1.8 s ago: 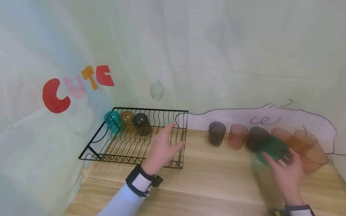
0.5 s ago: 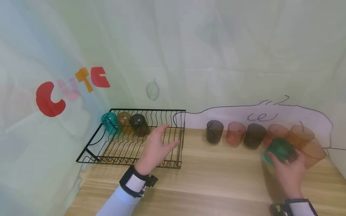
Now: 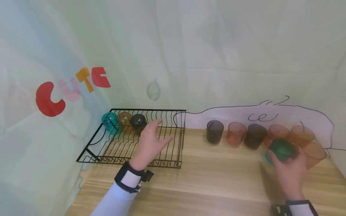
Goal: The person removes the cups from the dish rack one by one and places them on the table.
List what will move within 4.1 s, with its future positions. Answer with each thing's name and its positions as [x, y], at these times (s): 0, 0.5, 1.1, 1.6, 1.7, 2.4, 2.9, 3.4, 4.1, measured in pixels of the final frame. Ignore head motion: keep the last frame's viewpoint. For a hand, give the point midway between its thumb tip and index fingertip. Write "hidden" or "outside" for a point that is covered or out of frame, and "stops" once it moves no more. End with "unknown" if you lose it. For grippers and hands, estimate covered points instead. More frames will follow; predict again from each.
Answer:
dark gray translucent cup: [139, 124] [139, 124] [139, 124] [141, 124] [141, 124] [142, 126] [142, 129] [143, 131] [160, 126]
left hand: [161, 127] [145, 119] [138, 116] [139, 119] [140, 119] [141, 120] [139, 123] [140, 126] [156, 121]
right hand: [275, 146] [273, 138] [223, 146] [199, 153] [198, 153] [194, 152] [194, 150] [199, 147] [205, 144]

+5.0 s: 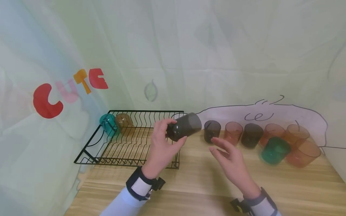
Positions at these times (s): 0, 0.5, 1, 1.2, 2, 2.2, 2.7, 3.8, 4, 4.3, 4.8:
dark gray translucent cup: [184, 127] [198, 133] [201, 137] [201, 137] [205, 143] [206, 145] [209, 146] [249, 146] [250, 148] [253, 150] [254, 150]
left hand: [175, 131] [186, 140] [191, 139] [192, 141] [197, 148] [198, 149] [196, 150] [181, 144] stops
right hand: [204, 143] [203, 140] [203, 140] [203, 141] [202, 143] [201, 144] [204, 146] [241, 146] [243, 147] [245, 148] [247, 148]

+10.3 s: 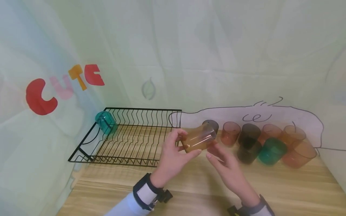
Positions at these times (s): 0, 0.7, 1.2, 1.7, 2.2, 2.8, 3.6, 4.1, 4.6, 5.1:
amber translucent cup: [198, 139] [200, 141] [201, 141] [203, 144] [205, 148] [206, 151] [226, 147] stops
left hand: [187, 142] [190, 143] [192, 146] [194, 148] [196, 151] [196, 152] [190, 149] [188, 148] [184, 149] unknown
right hand: [202, 146] [202, 145] [201, 143] [202, 143] [201, 144] [202, 148] [219, 145] [221, 145] [223, 145] unknown

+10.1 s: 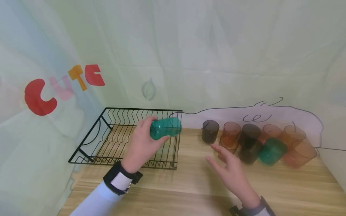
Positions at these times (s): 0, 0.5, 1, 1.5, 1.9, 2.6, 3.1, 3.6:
teal translucent cup: [165, 128] [180, 133] [190, 138] [193, 142] [196, 143] [199, 148] [205, 144] hidden
left hand: [157, 128] [168, 135] [180, 140] [186, 145] [188, 148] [187, 149] [182, 148] unknown
right hand: [202, 150] [200, 149] [197, 144] [197, 141] [196, 143] [195, 146] [199, 142] unknown

